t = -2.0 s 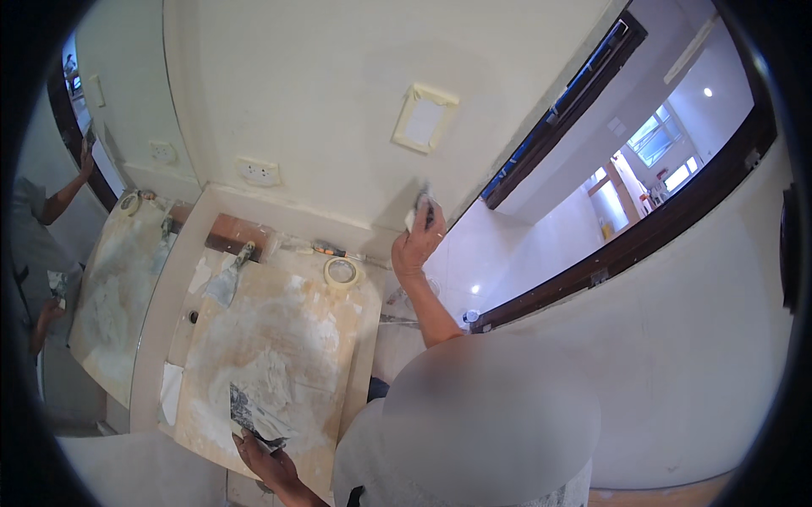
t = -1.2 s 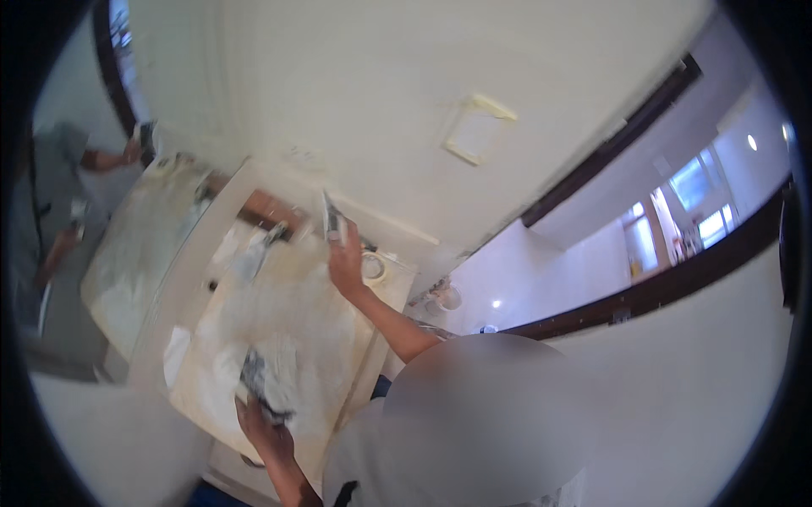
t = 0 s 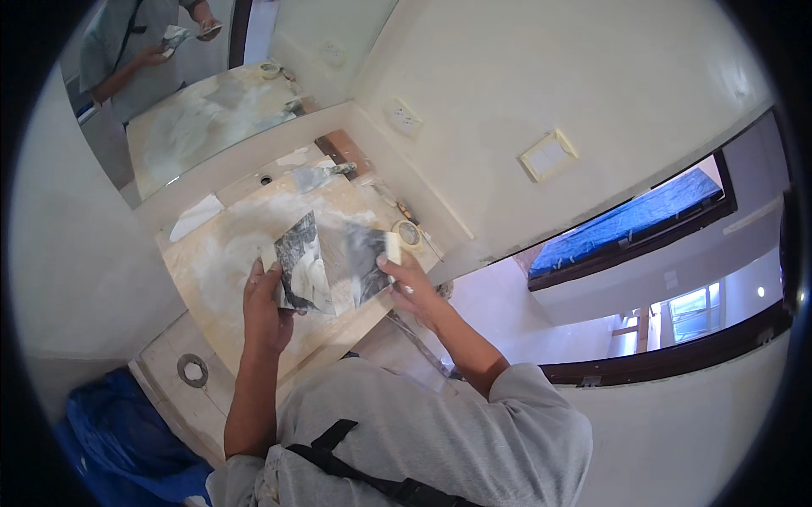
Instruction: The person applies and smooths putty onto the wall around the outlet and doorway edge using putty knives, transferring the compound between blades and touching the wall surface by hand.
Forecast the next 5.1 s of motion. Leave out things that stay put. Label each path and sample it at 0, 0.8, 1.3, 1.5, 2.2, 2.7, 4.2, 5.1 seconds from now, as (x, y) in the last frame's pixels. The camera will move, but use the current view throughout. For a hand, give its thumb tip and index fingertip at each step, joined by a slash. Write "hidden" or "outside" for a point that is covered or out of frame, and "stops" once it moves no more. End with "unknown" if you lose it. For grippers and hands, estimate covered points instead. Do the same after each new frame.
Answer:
wide putty knife with mottled, putty-caked blade: (298, 264) (283, 261) (298, 280) (309, 285) (324, 286) (323, 287) (337, 280) (328, 281)
wide putty knife with dark gray blade: (370, 259) (371, 280) (613, 150) (593, 94) (582, 85) (585, 102) (614, 162) (582, 103)
left hand: (275, 265)/(278, 250) (270, 255)/(266, 239) (279, 278)/(273, 265) (287, 281)/(278, 273) (303, 283)/(295, 271) (303, 286)/(295, 272) (317, 277)/(312, 264) (308, 279)/(299, 267)
right hand: (377, 259)/(369, 246) (391, 297)/(366, 283) (615, 160)/(617, 145) (601, 114)/(583, 94) (587, 101)/(571, 90) (592, 122)/(576, 112) (617, 186)/(604, 166) (589, 124)/(578, 114)

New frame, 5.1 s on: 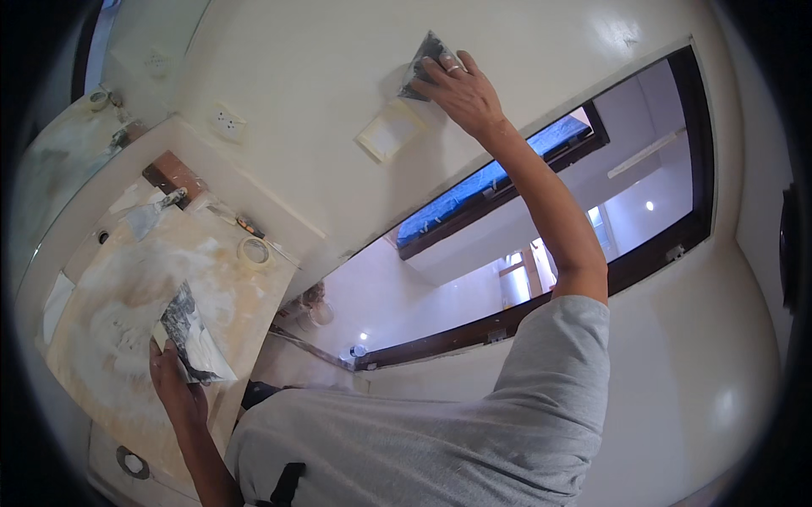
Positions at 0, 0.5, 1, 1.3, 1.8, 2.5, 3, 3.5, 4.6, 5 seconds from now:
wide putty knife with mottled, putty-caked blade: (190, 336) (193, 335) (185, 344) (173, 346) (165, 343) (166, 343) (172, 342) (162, 348) (159, 352) (164, 346)
wide putty knife with dark gray blade: (426, 67) (479, 144) (438, 39) (404, 48) (325, 122) (482, 127) (405, 182) (347, 169) (331, 171) (338, 227)
left hand: (169, 343)/(159, 329) (170, 340)/(162, 327) (162, 348)/(154, 334) (153, 352)/(145, 336) (145, 351)/(137, 335) (146, 349)/(140, 333) (151, 347)/(145, 332) (146, 356)/(138, 341) (141, 359)/(133, 343) (148, 351)/(139, 335)
right hand: (436, 88)/(422, 80) (486, 170)/(472, 152) (431, 53)/(432, 35) (385, 57)/(398, 43) (312, 134)/(320, 117) (472, 140)/(479, 115) (395, 195)/(404, 168) (354, 189)/(355, 164) (323, 189)/(322, 164) (329, 240)/(329, 225)

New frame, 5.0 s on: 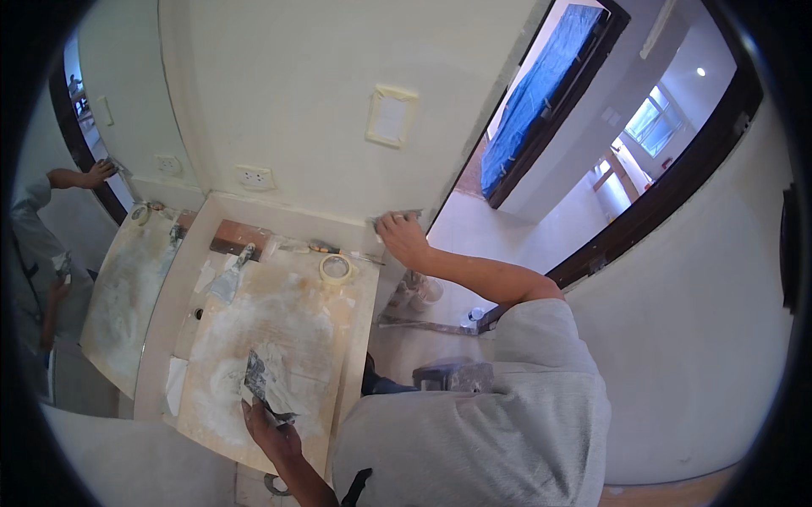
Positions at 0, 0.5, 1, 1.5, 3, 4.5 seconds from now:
wide putty knife with mottled, putty-caked blade: (268, 389) (275, 390) (271, 397) (277, 389) (272, 389) (276, 366)
wide putty knife with dark gray blade: (395, 221) (310, 56) (354, 200) (386, 259) (322, 355) outside
left hand: (253, 400)/(246, 387) (258, 402)/(253, 386) (258, 408)/(251, 395) (259, 401)/(253, 392) (247, 393)/(243, 380) (262, 371)/(257, 362)
right hand: (390, 237)/(385, 223) (294, 76)/(291, 54) (355, 220)/(349, 205) (398, 271)/(381, 262) (356, 348)/(320, 356) outside

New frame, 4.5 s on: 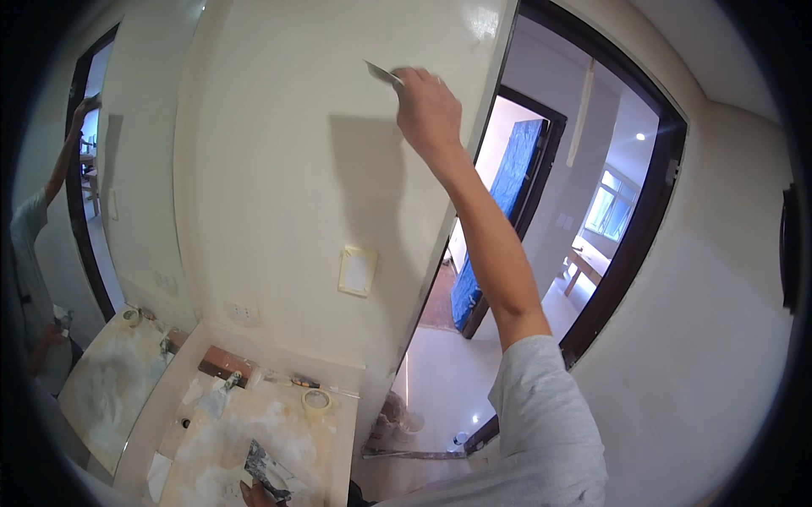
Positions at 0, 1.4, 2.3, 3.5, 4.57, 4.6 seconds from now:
wide putty knife with mottled, putty-caked blade: (269, 472) (253, 459) (250, 458) (250, 462) stops
wide putty knife with dark gray blade: (386, 76) (303, 227) (308, 232) (301, 310) (284, 454) (283, 451)
left hand: (256, 474)/(250, 468) (240, 462)/(232, 456) (240, 463)/(233, 455) (237, 473)/(229, 464) (228, 468)/(217, 459) (228, 468)/(217, 460)
right hand: (402, 89)/(397, 78) (305, 245)/(297, 228) (311, 252)/(299, 234) (322, 312)/(305, 300) (313, 447)/(288, 470) (314, 446)/(288, 468)

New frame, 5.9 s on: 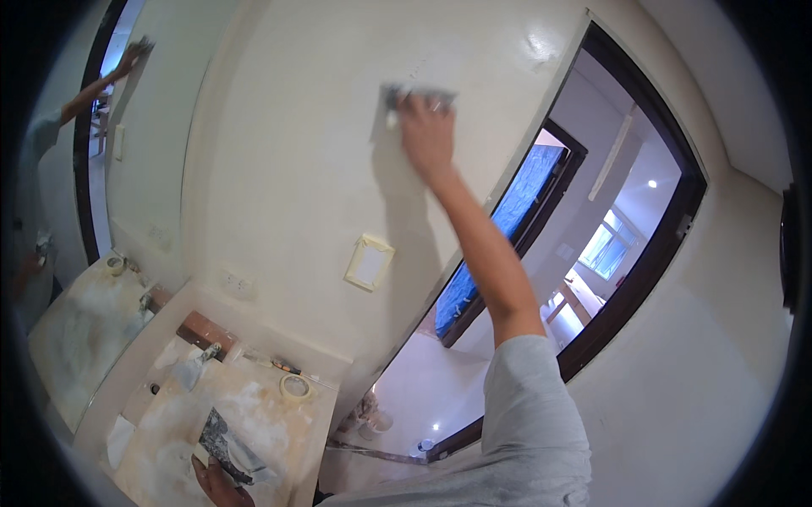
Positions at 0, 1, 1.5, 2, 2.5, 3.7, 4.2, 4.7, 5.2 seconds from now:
wide putty knife with dark gray blade: (416, 101) (358, 186) (474, 49) (384, 213) (476, 51) (394, 208) (492, 53) (430, 246) (520, 65)
left hand: (218, 455)/(205, 445) (218, 465)/(214, 451) (219, 464)/(210, 450) (225, 466)/(215, 447) (222, 468)/(207, 449) (222, 466)/(203, 447) (231, 475)/(213, 449) stops
right hand: (410, 120)/(403, 96) (359, 204)/(352, 190) (481, 64)/(470, 47) (390, 231)/(372, 217) (486, 66)/(481, 50) (397, 226)/(387, 211) (507, 62)/(496, 48) (435, 260)/(420, 246) (529, 70)/(521, 55)

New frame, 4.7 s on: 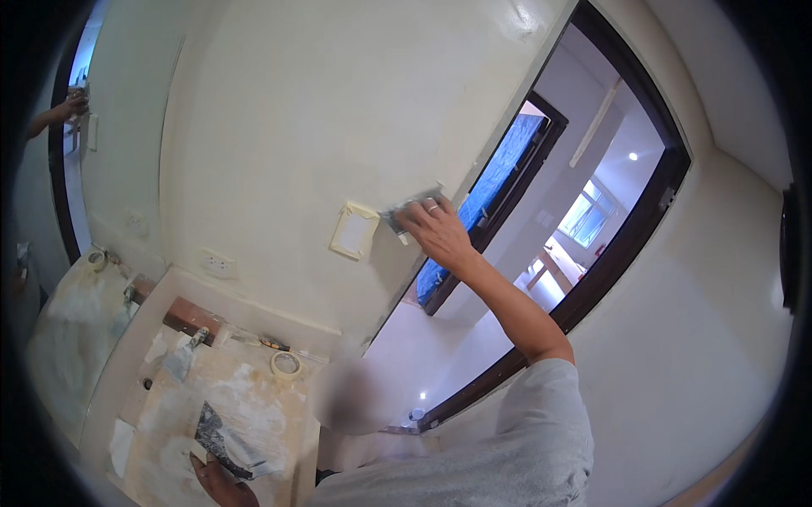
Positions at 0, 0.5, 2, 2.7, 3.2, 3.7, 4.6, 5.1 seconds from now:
wide putty knife with mottled, putty-caked blade: (225, 441) (232, 440) (253, 446) (262, 433) (279, 403) (320, 379) (350, 339) (328, 344)
wide putty knife with dark gray blade: (411, 212) (503, 31) (425, 228) (487, 55) (451, 178) (439, 232) (415, 322) (421, 288)
left hand: (230, 466)/(208, 441) (233, 462)/(210, 440) (231, 458)/(215, 437) (255, 448)/(237, 427) (274, 419)/(262, 398) (303, 382)/(290, 368) (334, 343)/(330, 333) (318, 349)/(314, 336)
right hand: (417, 225)/(401, 212) (512, 36)/(504, 21) (428, 240)/(413, 227) (506, 67)/(486, 46) (463, 182)/(451, 165) (493, 79)/(483, 67) (404, 341)/(406, 314) (443, 300)/(432, 282)

